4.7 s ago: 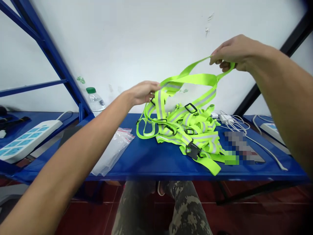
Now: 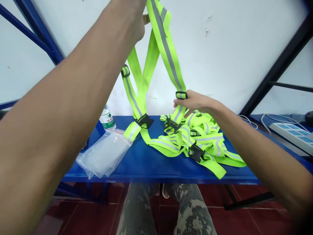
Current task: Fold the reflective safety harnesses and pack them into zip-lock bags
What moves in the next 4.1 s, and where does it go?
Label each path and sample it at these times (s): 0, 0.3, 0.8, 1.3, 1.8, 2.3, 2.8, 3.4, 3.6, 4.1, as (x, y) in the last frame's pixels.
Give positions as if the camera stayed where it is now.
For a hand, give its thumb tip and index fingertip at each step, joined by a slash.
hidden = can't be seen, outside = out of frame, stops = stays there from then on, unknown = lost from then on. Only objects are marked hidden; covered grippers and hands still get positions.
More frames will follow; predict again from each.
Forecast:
neon green reflective safety harness: (152, 88) (157, 112) (163, 136) (159, 136) (158, 136) (159, 138) (157, 137) (158, 138) (158, 138) (156, 142)
left hand: outside (159, 65)/(164, 75) (148, 150)/(142, 142) (142, 156)/(144, 146) (142, 147)/(142, 141) (145, 150)/(142, 141) (144, 135)/(139, 129) (149, 139)/(145, 132) (150, 139)/(146, 131) (148, 133)/(145, 126)
right hand: (173, 102)/(176, 103) (184, 94)/(183, 94) (182, 131)/(179, 125) (178, 145)/(175, 143) (182, 142)/(176, 137) (170, 157)/(170, 151) (169, 144)/(170, 138) (167, 147)/(169, 140) (166, 148)/(167, 141) (172, 143)/(170, 133)

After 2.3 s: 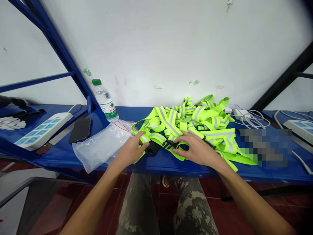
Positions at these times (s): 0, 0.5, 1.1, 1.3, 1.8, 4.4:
neon green reflective safety harness: (162, 131) (161, 128) (162, 130) (162, 130) (160, 133) (175, 116)
left hand: (148, 142)/(145, 133) (147, 126)/(143, 120) (153, 130)/(148, 123) (155, 130)/(150, 123) (152, 124)/(148, 117) (134, 88)/(130, 85)
right hand: (174, 150)/(174, 144) (174, 137)/(176, 130) (173, 139)/(175, 132) (171, 140)/(172, 133) (178, 135)/(177, 125) (214, 99)/(225, 89)

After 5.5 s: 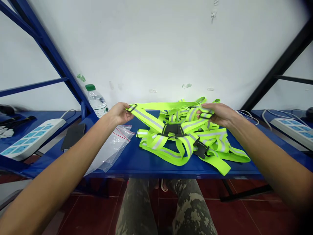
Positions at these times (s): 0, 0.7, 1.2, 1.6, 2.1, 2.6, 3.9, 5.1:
neon green reflective safety harness: (170, 131) (168, 132) (161, 116) (160, 124) (164, 103) (161, 130) (171, 145) (172, 131)
left hand: (133, 109)/(134, 105) (158, 129)/(161, 120) (138, 97)/(133, 95) (129, 126)/(131, 119) (117, 95)/(118, 94) (141, 131)/(139, 133) (154, 127)/(152, 125) (132, 99)/(124, 97)
right hand: (201, 107)/(200, 107) (192, 138)/(184, 132) (199, 108)/(199, 105) (210, 108)/(210, 109) (234, 93)/(228, 91) (211, 110)/(209, 109) (171, 126)/(173, 124) unknown

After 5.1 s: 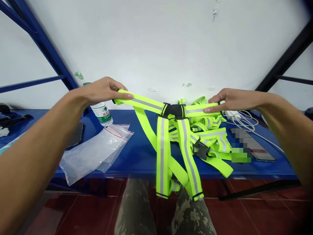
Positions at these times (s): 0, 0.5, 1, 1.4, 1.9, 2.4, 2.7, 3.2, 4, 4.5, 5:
neon green reflective safety harness: (172, 131) (162, 109) (160, 124) (157, 135) (156, 137) (154, 135) (153, 134) (151, 137) (152, 138) (147, 141) (147, 142)
left hand: (131, 98)/(123, 96) (125, 69)/(119, 68) (128, 130)/(123, 131) (123, 151)/(127, 149) (115, 155)/(116, 148) (167, 151)/(168, 140) (163, 146)/(163, 137) (164, 160)/(162, 146) (147, 164)/(165, 150) (139, 176)/(137, 179) (116, 167)/(109, 166)

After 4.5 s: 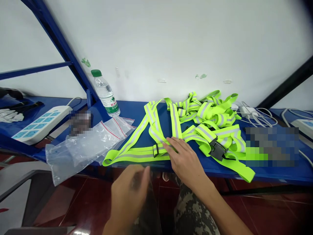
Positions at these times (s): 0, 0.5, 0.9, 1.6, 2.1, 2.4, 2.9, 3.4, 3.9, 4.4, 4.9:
neon green reflective safety harness: (156, 134) (155, 135) (158, 133) (164, 130) (159, 130) (159, 132) (159, 132) (159, 129) (159, 132) stops
left hand: (147, 168)/(146, 170) (125, 158)/(117, 156) (149, 142)/(138, 129) (172, 160)/(172, 148) (153, 157)/(163, 150) (158, 154)/(166, 150) (160, 146)/(166, 145) (158, 133)/(161, 134) (162, 139)/(159, 137) (161, 138)/(155, 141) (163, 148)/(156, 142)
right hand: (172, 152)/(162, 143) (170, 157)/(165, 144) (169, 155)/(161, 146) (185, 154)/(182, 134) (173, 159)/(163, 147) (171, 160)/(164, 147) (170, 159)/(165, 146) (167, 144)/(165, 137) (167, 137)/(167, 141) (166, 157)/(162, 143) (169, 149)/(163, 143)

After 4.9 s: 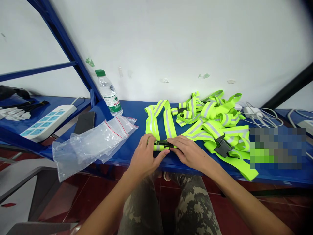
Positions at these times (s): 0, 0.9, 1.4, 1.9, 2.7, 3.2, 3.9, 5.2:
neon green reflective safety harness: (160, 132) (162, 137) (163, 137) (160, 133) (161, 139) (161, 137) (163, 142) (168, 142)
left hand: (166, 147)/(158, 142) (153, 135)/(156, 133) (162, 136)/(156, 137) (162, 137)/(158, 136) (159, 133)/(153, 136) (153, 123)/(153, 128) (162, 128)/(161, 126) (171, 128)/(167, 124)
right hand: (172, 148)/(165, 142) (166, 143)/(165, 144) (169, 154)/(165, 145) (169, 137)/(168, 140) (171, 151)/(165, 143) (169, 136)/(163, 131) (160, 151)/(161, 134) (166, 147)/(170, 139)

